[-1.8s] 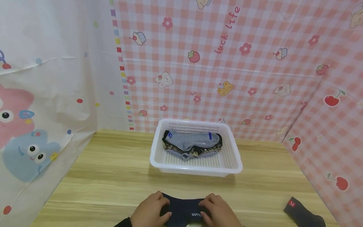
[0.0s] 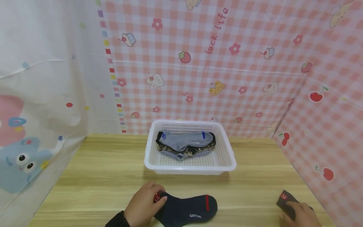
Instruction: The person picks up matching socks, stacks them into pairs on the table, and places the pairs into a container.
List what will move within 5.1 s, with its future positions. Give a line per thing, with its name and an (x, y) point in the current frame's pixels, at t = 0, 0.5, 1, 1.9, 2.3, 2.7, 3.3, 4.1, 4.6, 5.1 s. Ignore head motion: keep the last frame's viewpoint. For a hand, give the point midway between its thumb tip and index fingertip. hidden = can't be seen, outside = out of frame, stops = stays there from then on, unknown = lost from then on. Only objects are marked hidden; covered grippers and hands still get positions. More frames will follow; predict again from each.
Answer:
navy cotton sock with red stripe: (290, 207) (286, 208) (282, 209) (240, 198) (204, 204) (187, 206) (186, 210) (182, 209) (177, 203) (180, 209)
left hand: (166, 192) (169, 196) (171, 199) (180, 198) (192, 200) (184, 200) (181, 201) (177, 191) (165, 178) (161, 189)

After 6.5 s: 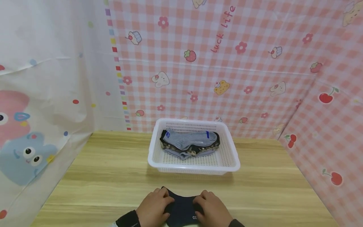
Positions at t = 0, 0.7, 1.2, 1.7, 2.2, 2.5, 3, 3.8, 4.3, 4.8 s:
navy cotton sock with red stripe: (183, 209) (184, 209) (185, 211) (187, 203) (190, 163) (191, 142) (190, 133) (190, 139) (192, 137) (192, 140)
left hand: (172, 205) (169, 188) (166, 197) (165, 188) (170, 147) (174, 126) (175, 118) (174, 128) (181, 136) (180, 138)
right hand: (193, 205) (206, 192) (210, 203) (213, 193) (220, 153) (220, 133) (213, 122) (209, 129) (199, 135) (198, 139)

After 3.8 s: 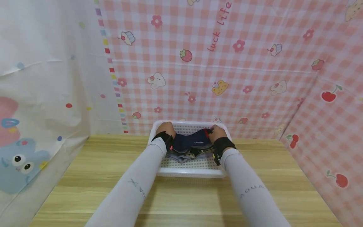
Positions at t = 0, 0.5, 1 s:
left hand: (171, 130) (179, 138) (178, 141)
right hand: (208, 131) (197, 137) (197, 141)

